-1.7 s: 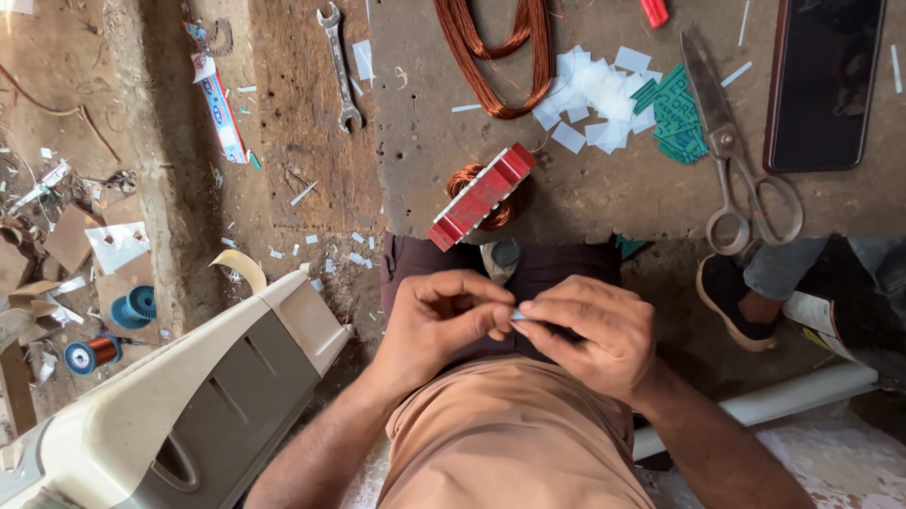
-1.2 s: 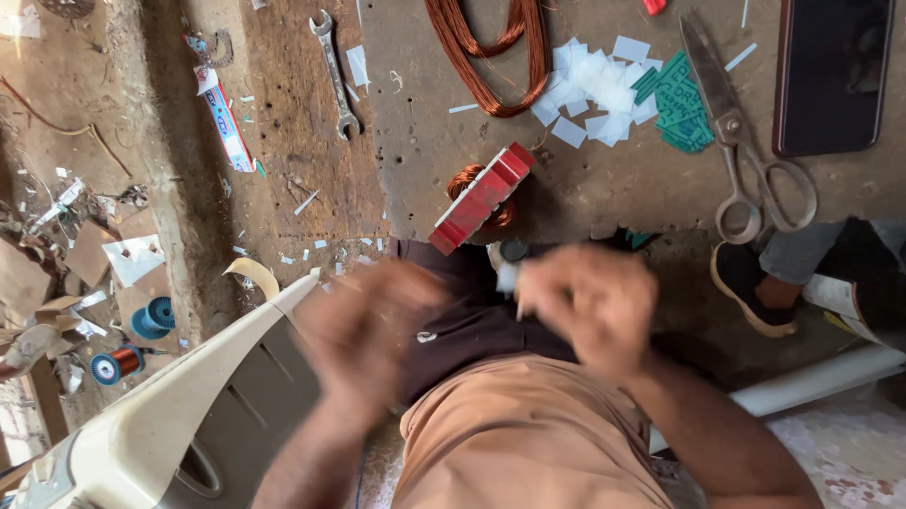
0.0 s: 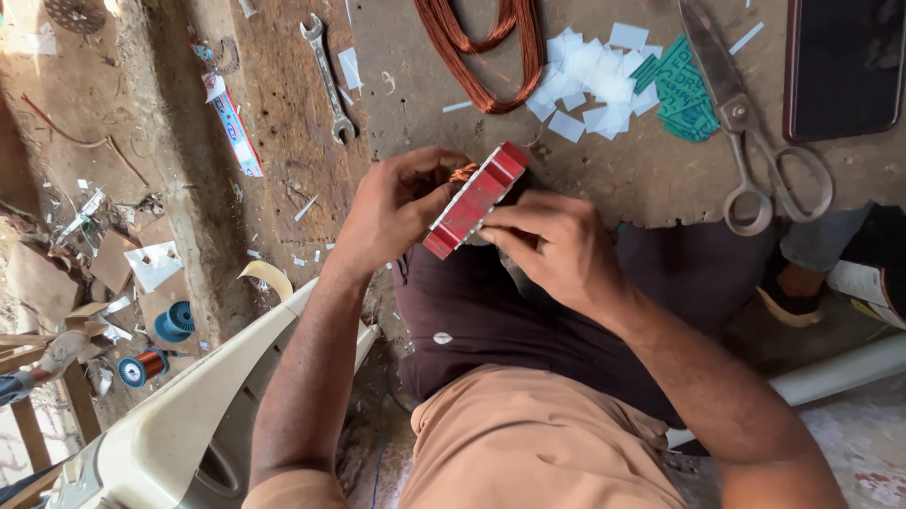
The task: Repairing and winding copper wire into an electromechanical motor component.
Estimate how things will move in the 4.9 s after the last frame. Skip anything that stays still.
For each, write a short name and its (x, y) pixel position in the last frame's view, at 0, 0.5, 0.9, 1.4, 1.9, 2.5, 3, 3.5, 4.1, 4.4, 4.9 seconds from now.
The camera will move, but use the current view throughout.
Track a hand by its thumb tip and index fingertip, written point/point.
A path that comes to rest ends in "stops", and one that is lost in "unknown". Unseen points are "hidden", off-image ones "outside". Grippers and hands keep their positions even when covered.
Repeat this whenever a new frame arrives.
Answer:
left hand: (458, 185)/(468, 165) (474, 202)/(473, 170) (465, 192)/(477, 166) (456, 187)/(475, 160) (469, 204)/(478, 162) (439, 212)/(477, 118) (461, 210)/(467, 116) (437, 199)/(452, 93) (446, 190)/(473, 137) (440, 180)/(463, 130) (435, 192)/(457, 184)
right hand: (491, 232)/(493, 221) (484, 234)/(489, 223) (495, 236)/(487, 226) (497, 230)/(491, 219) (484, 232)/(490, 214) (493, 203)/(509, 172) (509, 193)/(512, 176) (529, 237)/(521, 223) (501, 197)/(505, 169) (501, 183)/(499, 170) (520, 229)/(515, 206)

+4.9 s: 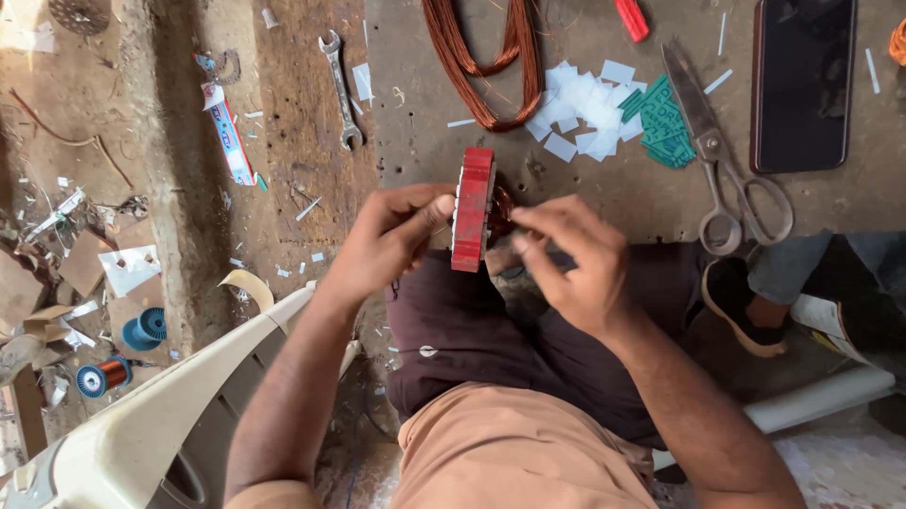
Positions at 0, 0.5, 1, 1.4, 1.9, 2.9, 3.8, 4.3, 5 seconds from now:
left hand: (447, 197)/(467, 192) (463, 196)/(466, 226) (467, 187)/(474, 216) (467, 204)/(475, 214) (467, 215)/(461, 185) (459, 199)/(469, 187) (454, 195)/(486, 150) (464, 218)/(482, 209) (460, 211)/(475, 189)
right hand: (525, 234)/(522, 212) (501, 221)/(498, 205) (500, 255)/(499, 234) (529, 245)/(503, 224) (511, 223)/(504, 196) (502, 209)/(508, 191) (507, 212)/(515, 198) (506, 229)/(520, 210) (518, 210)/(515, 193)

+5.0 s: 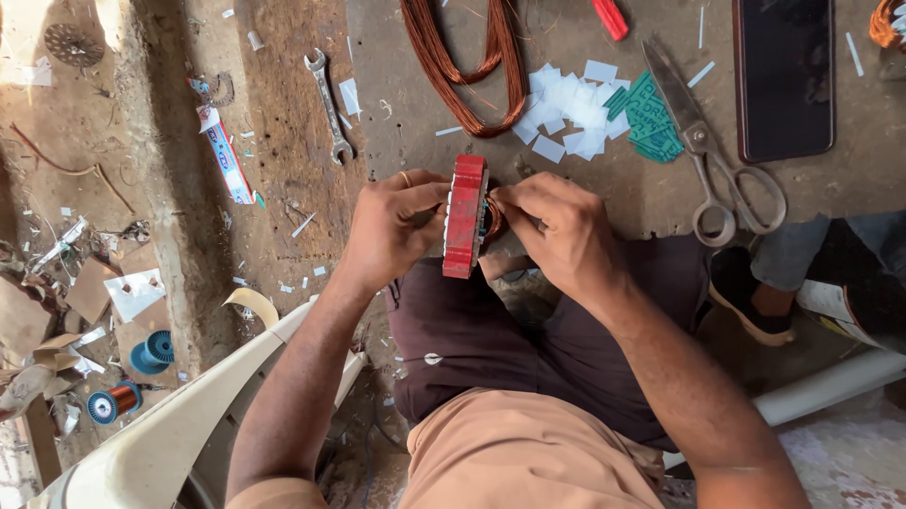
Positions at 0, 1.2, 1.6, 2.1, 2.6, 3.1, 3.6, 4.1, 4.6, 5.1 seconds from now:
red motor stator with copper windings: (466, 216) (464, 213) (465, 209) (465, 209) (465, 209) (471, 208) (474, 207) (472, 205) (470, 204) (465, 174)
small white insulation paper piece: (548, 148) (548, 148) (541, 213) (517, 304) (507, 306) (494, 190) (497, 189) hidden hidden hidden
left hand: (449, 210)/(462, 188) (449, 202)/(465, 143) (438, 197)/(424, 159) (501, 313)/(503, 298) (463, 286)/(468, 282) (459, 193)/(466, 146) (451, 189)/(470, 138) (446, 189)/(470, 140) (448, 198)/(463, 148) (444, 145)/(456, 135)
right hand: (505, 206)/(502, 189) (508, 213)/(510, 193) (540, 256)/(542, 214) (524, 315)/(527, 289) (528, 310)/(554, 311) (506, 203)/(505, 189) (509, 199)/(509, 187) (494, 185)/(510, 179) (523, 188)/(513, 174) (459, 275)/(465, 239)

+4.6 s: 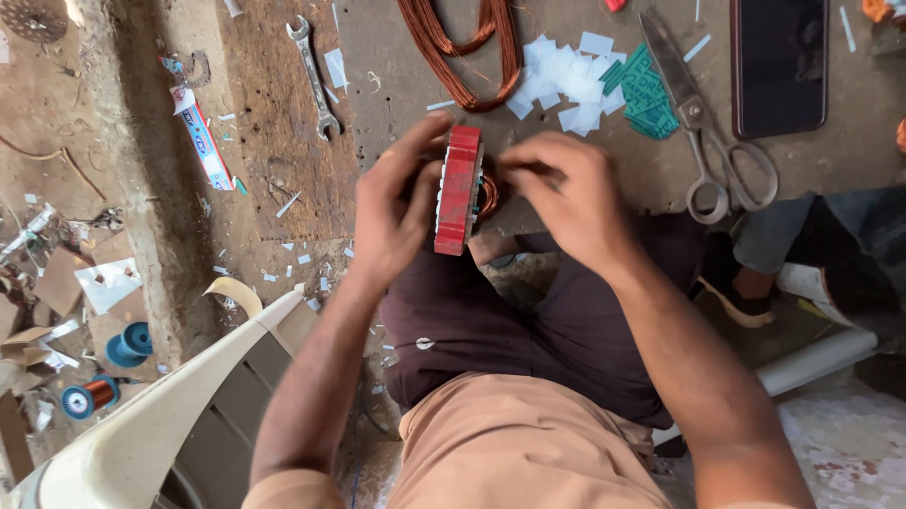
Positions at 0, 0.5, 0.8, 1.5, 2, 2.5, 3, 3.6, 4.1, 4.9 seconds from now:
red motor stator with copper windings: (459, 191) (455, 160) (469, 160) (474, 163) (454, 186) (414, 217) (483, 188) (508, 174) (513, 170) (509, 153)
left hand: (438, 184)/(453, 132) (436, 128)/(447, 119) (460, 136)/(464, 127) (466, 143)/(470, 133) (425, 126)/(412, 167) (451, 253)/(360, 187) (468, 173)/(478, 153) (498, 164)/(502, 151) (505, 157)/(506, 146) (526, 163)/(513, 124)
right hand: (513, 174)/(503, 160) (449, 262)/(455, 226) (436, 243)/(438, 225) (445, 243)/(444, 220) (525, 222)/(518, 209) (450, 267)/(451, 243) (499, 239)/(479, 224) (491, 239)/(474, 233) (459, 232)/(469, 213) (493, 242)/(498, 201)

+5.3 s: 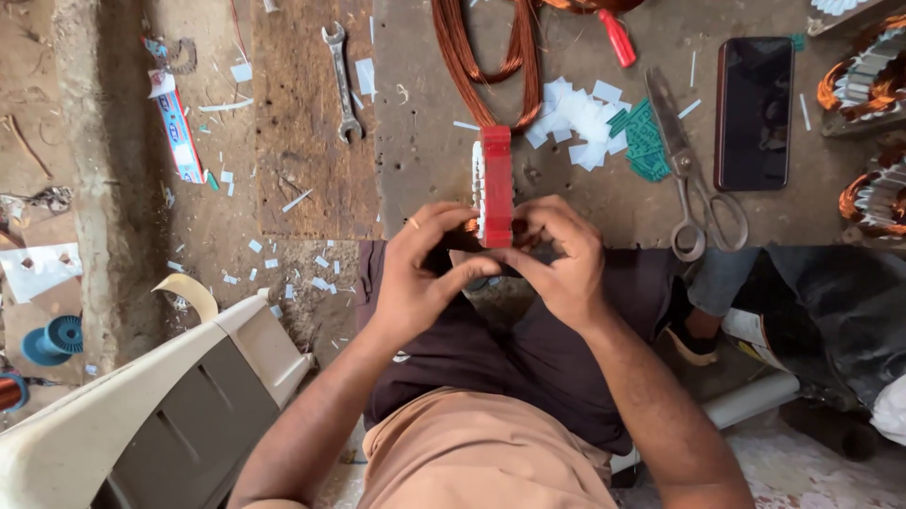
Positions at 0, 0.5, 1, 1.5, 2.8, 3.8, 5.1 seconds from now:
red motor stator with copper windings: (494, 187) (487, 189) (493, 187) (493, 187) (498, 191) (482, 185) (455, 210)
left hand: (498, 272)/(477, 211) (484, 253)/(463, 226) (439, 216)/(418, 131) (478, 265)/(453, 201) (460, 161)/(449, 163) (501, 222)/(464, 138) (255, 126)/(283, 106)
right hand: (499, 248)/(511, 218) (495, 248)/(509, 224) (564, 197)/(554, 135) (566, 207)/(549, 176) (513, 256)/(525, 247) (690, 219)/(668, 227) unknown

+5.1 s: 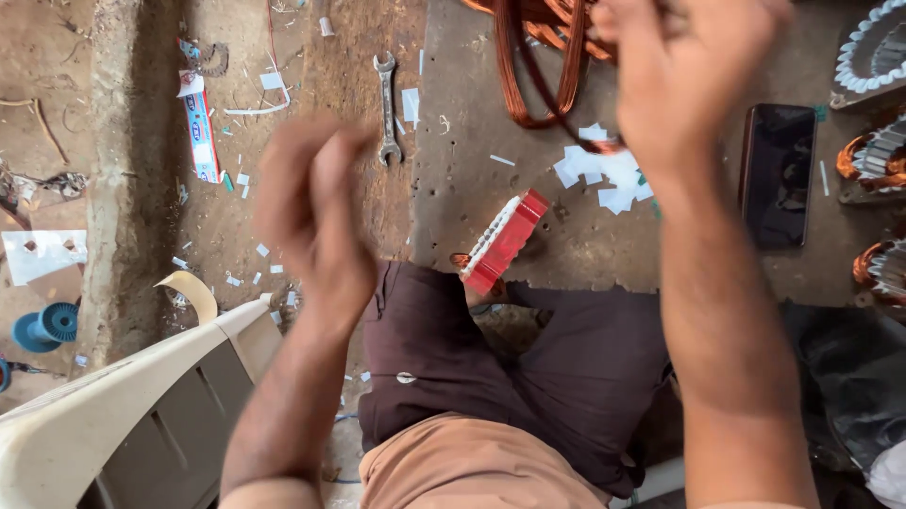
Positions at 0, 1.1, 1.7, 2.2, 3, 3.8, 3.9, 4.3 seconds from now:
long copper wire coil: hidden (572, 362) (548, 371) (579, 298) (597, 286) (645, 316) (657, 334) (606, 313)
left hand: (336, 149)/(360, 133) (460, 357)/(466, 365) (464, 324)/(472, 346) (474, 227)/(477, 278) (493, 220)/(497, 268) (509, 234)/(510, 243) (475, 187)/(477, 193) (455, 214)/(457, 211)

